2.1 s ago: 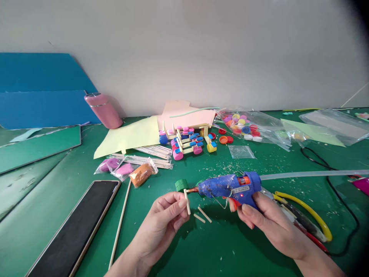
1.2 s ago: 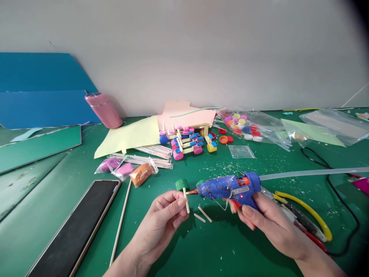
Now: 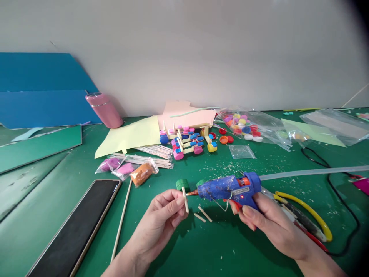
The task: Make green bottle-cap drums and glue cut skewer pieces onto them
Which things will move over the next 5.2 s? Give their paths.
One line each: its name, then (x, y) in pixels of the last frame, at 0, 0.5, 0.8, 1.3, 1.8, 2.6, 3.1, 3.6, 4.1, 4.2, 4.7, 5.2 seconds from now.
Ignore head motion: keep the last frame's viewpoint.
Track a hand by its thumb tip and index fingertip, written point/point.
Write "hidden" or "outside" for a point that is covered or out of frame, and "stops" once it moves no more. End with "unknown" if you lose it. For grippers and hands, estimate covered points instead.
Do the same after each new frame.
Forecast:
blue hot glue gun: (234, 188) (233, 189) (233, 189) (233, 190) (233, 190) (233, 189) (232, 190) (232, 192) (232, 194) (232, 194) (232, 191) (249, 166)
short wooden skewer piece: (186, 200) (185, 199) (184, 199) (184, 198) (183, 198) (185, 200) (182, 198) (181, 197) stops
left hand: (188, 196)/(184, 206) (187, 197)/(183, 207) (187, 196)/(183, 206) (184, 195)/(182, 205) (184, 195)/(182, 204) (187, 197)/(184, 208) (183, 195)/(182, 204) stops
right hand: (243, 206)/(234, 211) (243, 208)/(236, 214) (243, 207)/(235, 215) (243, 208)/(235, 216) (244, 208)/(235, 217) (243, 208)/(236, 216) (243, 208)/(234, 217) (243, 210)/(233, 217) (243, 211)/(234, 219) (242, 211)/(234, 219) (244, 210)/(233, 215) (255, 184)/(250, 186)

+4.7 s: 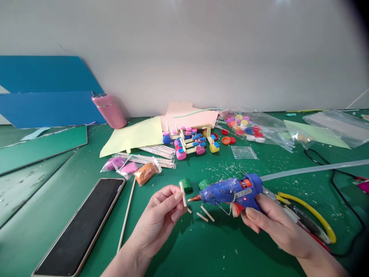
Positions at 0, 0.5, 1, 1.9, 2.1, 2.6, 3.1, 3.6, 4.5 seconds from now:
blue hot glue gun: (235, 190) (252, 166) (267, 168) (268, 171) stops
short wooden skewer piece: (183, 194) (184, 194) (179, 190) (186, 195) (188, 195) (188, 196) (199, 207) stops
short wooden skewer piece: (208, 213) (208, 213) (208, 213) (208, 213) (205, 212) (202, 211) (206, 202) (205, 208) (204, 210)
left hand: (185, 191)/(182, 201) (185, 193)/(183, 200) (180, 191)/(178, 196) (189, 194)/(185, 202) (189, 194)/(186, 203) (191, 195)/(187, 203) (201, 205)/(198, 215) (203, 206)/(200, 215) (204, 207)/(200, 215)
right hand: (247, 209)/(236, 215) (257, 184)/(252, 186) (274, 176)/(276, 170) (213, 210)/(213, 214) (210, 213)/(209, 214) (211, 211)/(207, 216) (203, 204)/(204, 198) (203, 209)/(203, 206) (202, 208)/(202, 206)

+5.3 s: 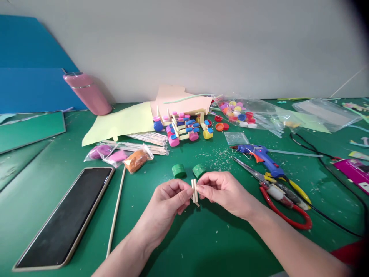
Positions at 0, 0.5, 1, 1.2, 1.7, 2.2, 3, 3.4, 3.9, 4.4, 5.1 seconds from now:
short wooden skewer piece: (193, 191) (193, 191) (194, 192) (194, 192) (193, 192) (193, 191) (193, 191) (193, 192) (194, 192) (194, 192) (198, 199)
short wooden skewer piece: (196, 191) (197, 191) (196, 192) (196, 192) (196, 192) (196, 191) (196, 191) (196, 192) (197, 192) (196, 192) (200, 199)
left hand: (195, 188)/(192, 197) (196, 189)/(193, 197) (196, 190)/(192, 198) (196, 189)/(192, 198) (195, 189)/(191, 198) (195, 187)/(191, 197) (195, 188)/(191, 198) (195, 188)/(191, 198) (196, 189)/(191, 198) (195, 189)/(190, 199) (200, 197)/(194, 206)
right hand: (194, 192)/(194, 195) (194, 192)/(194, 196) (194, 192)/(196, 197) (194, 192)/(197, 197) (194, 191)/(196, 197) (194, 192)/(196, 197) (193, 193)/(199, 198) (194, 193)/(201, 199) (194, 193)/(201, 199) (195, 189)/(198, 195) (198, 188)/(198, 195)

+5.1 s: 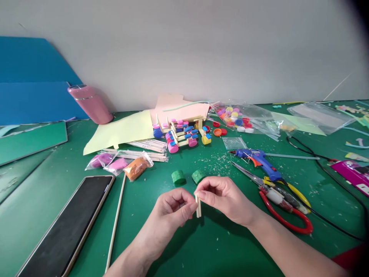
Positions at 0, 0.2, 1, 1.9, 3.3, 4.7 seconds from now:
short wooden skewer piece: (197, 205) (197, 207) (198, 207) (189, 197) (196, 195) (193, 197)
short wooden skewer piece: (199, 205) (200, 207) (200, 207) (192, 196) (199, 195) (196, 198)
left hand: (199, 203)/(194, 213) (199, 203)/(193, 213) (198, 204)/(194, 213) (191, 193)/(187, 204) (181, 185)/(173, 195) (195, 195)/(195, 205)
right hand: (197, 194)/(197, 202) (197, 194)/(198, 201) (195, 194)/(199, 202) (190, 204)/(199, 207) (197, 188)/(201, 193) (191, 197)/(197, 200)

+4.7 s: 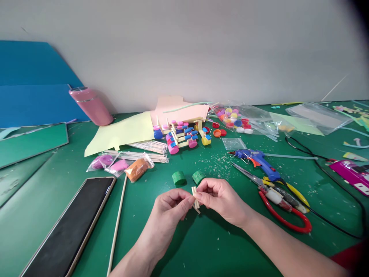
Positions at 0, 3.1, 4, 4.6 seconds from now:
blue hot glue gun: (255, 158) (255, 158) (267, 150) (224, 163)
short wooden skewer piece: (194, 198) (186, 191) stops
short wooden skewer piece: (197, 198) (188, 191) stops
left hand: (196, 195)/(196, 206) (188, 190)/(186, 197) stops
right hand: (192, 198)/(198, 201) (275, 171)/(273, 163) (273, 158)/(269, 166) (235, 180)/(233, 179)

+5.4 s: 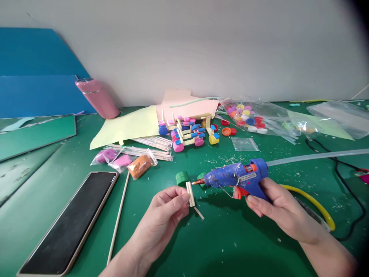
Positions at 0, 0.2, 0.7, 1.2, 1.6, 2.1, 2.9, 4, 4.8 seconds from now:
right hand: (249, 196)/(239, 190) (249, 196)/(238, 188) (249, 196)/(239, 194) (250, 195)/(241, 195) (249, 197)/(242, 197) (249, 197)/(240, 196) (248, 197)/(239, 195) (248, 199)/(242, 201) (248, 202)/(244, 201)

